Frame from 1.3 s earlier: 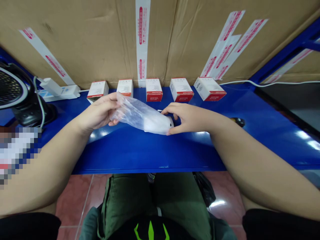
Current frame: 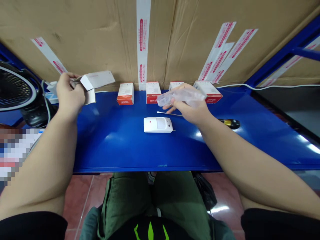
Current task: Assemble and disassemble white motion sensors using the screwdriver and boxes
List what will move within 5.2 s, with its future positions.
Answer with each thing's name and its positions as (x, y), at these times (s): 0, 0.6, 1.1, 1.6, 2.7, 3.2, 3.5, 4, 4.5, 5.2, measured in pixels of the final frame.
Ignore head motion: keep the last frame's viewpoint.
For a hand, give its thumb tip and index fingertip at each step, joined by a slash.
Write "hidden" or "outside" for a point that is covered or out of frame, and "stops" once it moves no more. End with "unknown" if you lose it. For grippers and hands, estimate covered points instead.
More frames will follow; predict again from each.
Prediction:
clear plastic bag: (181, 97) (148, 137) (150, 127) (143, 117) hidden hidden hidden hidden hidden hidden
open red and white box: (96, 83) (149, 103) (141, 95) (142, 95) (139, 94) (140, 93) (104, 82) (106, 95) (102, 96) (101, 97)
left hand: (87, 81)/(81, 80) (136, 110)/(141, 100) (132, 113)/(143, 102) (138, 118)/(144, 101) (140, 109)/(137, 104) (140, 113)/(137, 107) (106, 90)/(98, 89) (111, 107)/(105, 97) (106, 104)/(103, 98) (106, 97)/(98, 90)
right hand: (164, 101)/(169, 97) (146, 129)/(143, 133) (153, 112)/(148, 119) (146, 122)/(142, 114) (148, 123)/(143, 119) (151, 115)/(147, 111) (156, 119)/(154, 117) (159, 130)/(156, 123) (161, 135)/(156, 122) (162, 134)/(155, 120)

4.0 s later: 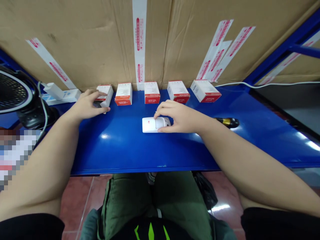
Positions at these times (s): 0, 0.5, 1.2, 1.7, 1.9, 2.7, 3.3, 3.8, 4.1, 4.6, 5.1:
white motion sensor front cover: (157, 125) (156, 125) (156, 125) (147, 130) (142, 130) (122, 119) (126, 121) (127, 122) (128, 123) (130, 121) (130, 121)
open red and white box: (104, 95) (100, 97) stops
yellow and black screwdriver: (225, 122) (225, 122) (225, 122) (225, 122) (225, 122) (190, 111) (183, 118) stops
left hand: (109, 107)/(103, 98) (104, 104)/(101, 98) (104, 98)/(95, 90) (134, 120)/(142, 122) (133, 127)/(140, 129) (130, 121)/(134, 112) (137, 129)/(140, 121) (137, 129)/(140, 122) stops
right hand: (157, 130)/(154, 123) (159, 135)/(154, 122) (161, 134)/(153, 120) (154, 133)/(146, 124) (152, 129)/(148, 122) (185, 117)/(193, 119) (180, 119)/(180, 122) (181, 119)/(181, 122) (181, 120)/(184, 125) (183, 120)/(185, 123) (181, 119)/(181, 123)

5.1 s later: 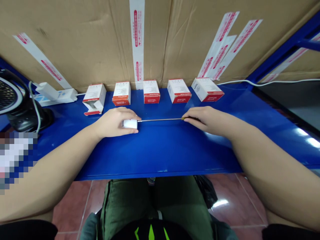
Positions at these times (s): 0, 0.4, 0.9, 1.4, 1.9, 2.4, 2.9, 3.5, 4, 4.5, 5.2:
white motion sensor front cover: (129, 124) (129, 123) (130, 123) (129, 121) (130, 120) (132, 125) (145, 132) (136, 116) (116, 125) (113, 122) (113, 122)
white motion sensor back housing: hidden hidden hidden hidden hidden hidden hidden (148, 133) (149, 133) (150, 133) (161, 132)
red and green circuit board: hidden hidden hidden hidden hidden hidden hidden (148, 132) (149, 132) (150, 132) (160, 130)
yellow and black screwdriver: (186, 119) (186, 117) (187, 118) (188, 118) (205, 112) (205, 112) (212, 111) (212, 111) (212, 111) (275, 85) (164, 75)
left hand: (139, 132)/(141, 123) (139, 131)/(140, 122) (139, 131)/(141, 122) (141, 124)/(139, 121) (140, 122)/(143, 111) (137, 138)/(141, 118) (152, 145)/(152, 125) (140, 125)/(145, 107) (123, 128)/(128, 115) (140, 143)/(151, 124) (153, 140)/(155, 128)
right hand: (182, 120)/(182, 124) (182, 119)/(181, 120) (181, 120)/(184, 121) (181, 120)/(188, 121) (198, 116)/(205, 117) (198, 116)/(200, 113) (155, 145)/(148, 121) (159, 143)/(154, 123) (221, 110)/(224, 106) (309, 65)/(291, 77) outside

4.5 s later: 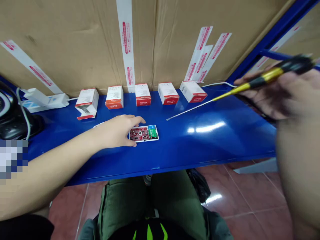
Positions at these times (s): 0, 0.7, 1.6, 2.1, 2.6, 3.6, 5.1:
white motion sensor back housing: (144, 134) (154, 132) stops
red and green circuit board: (144, 133) (153, 131) stops
yellow and black screwdriver: (239, 89) (152, 82) (145, 80) (144, 78) (144, 77) (145, 81) (155, 72)
left hand: (135, 144)/(144, 126) (146, 140)/(148, 129) stops
right hand: (259, 74)/(252, 82) outside/(151, 24) (119, 14)/(142, 32) (125, 55)/(135, 46) (123, 20)/(125, 35) (104, 9)/(123, 48) (143, 23)/(152, 46)

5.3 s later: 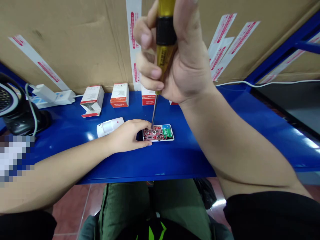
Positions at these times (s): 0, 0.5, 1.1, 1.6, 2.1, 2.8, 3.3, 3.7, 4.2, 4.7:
yellow and black screwdriver: (162, 73) (159, 77) (157, 73) (157, 74) (157, 70) (158, 69) (194, 55) (182, 81) (176, 113) (188, 117)
left hand: (151, 143)/(151, 133) (151, 143)/(151, 132) (151, 142)/(150, 132) (153, 141)/(152, 133) (149, 135)/(153, 135) (151, 134)/(152, 135) (148, 124)/(149, 127) (141, 121)/(141, 122) (148, 129)/(152, 127) (154, 143)/(156, 132)
right hand: (152, 10)/(160, 17) outside/(153, 20) outside/(146, 21) outside/(139, 23) outside/(118, 5) outside/(141, 40) unknown

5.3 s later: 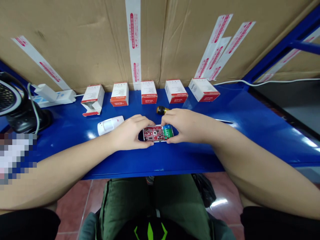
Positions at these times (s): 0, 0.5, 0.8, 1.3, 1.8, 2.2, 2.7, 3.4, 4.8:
white motion sensor back housing: (158, 134) (156, 136) (155, 136) (153, 136) (152, 136) (150, 135) (151, 133) (151, 132) (159, 132)
red and green circuit board: (158, 133) (158, 134) (157, 134) (154, 133) (154, 132) (167, 126) (183, 129) hidden (179, 134)
left hand: (151, 142)/(154, 128) (151, 144)/(155, 129) (152, 143)/(155, 129) (151, 141)/(153, 127) (151, 141)/(154, 127) (148, 144)/(153, 122) (141, 140)/(149, 121) (141, 120)/(144, 124) (144, 121)/(144, 126)
right hand: (168, 138)/(164, 131) (164, 138)/(160, 137) (166, 137)/(161, 136) (157, 135)/(155, 131) (156, 136)/(155, 129) (168, 129)/(165, 120) (184, 133)/(180, 126) (157, 141)/(149, 125) (170, 136)/(163, 130)

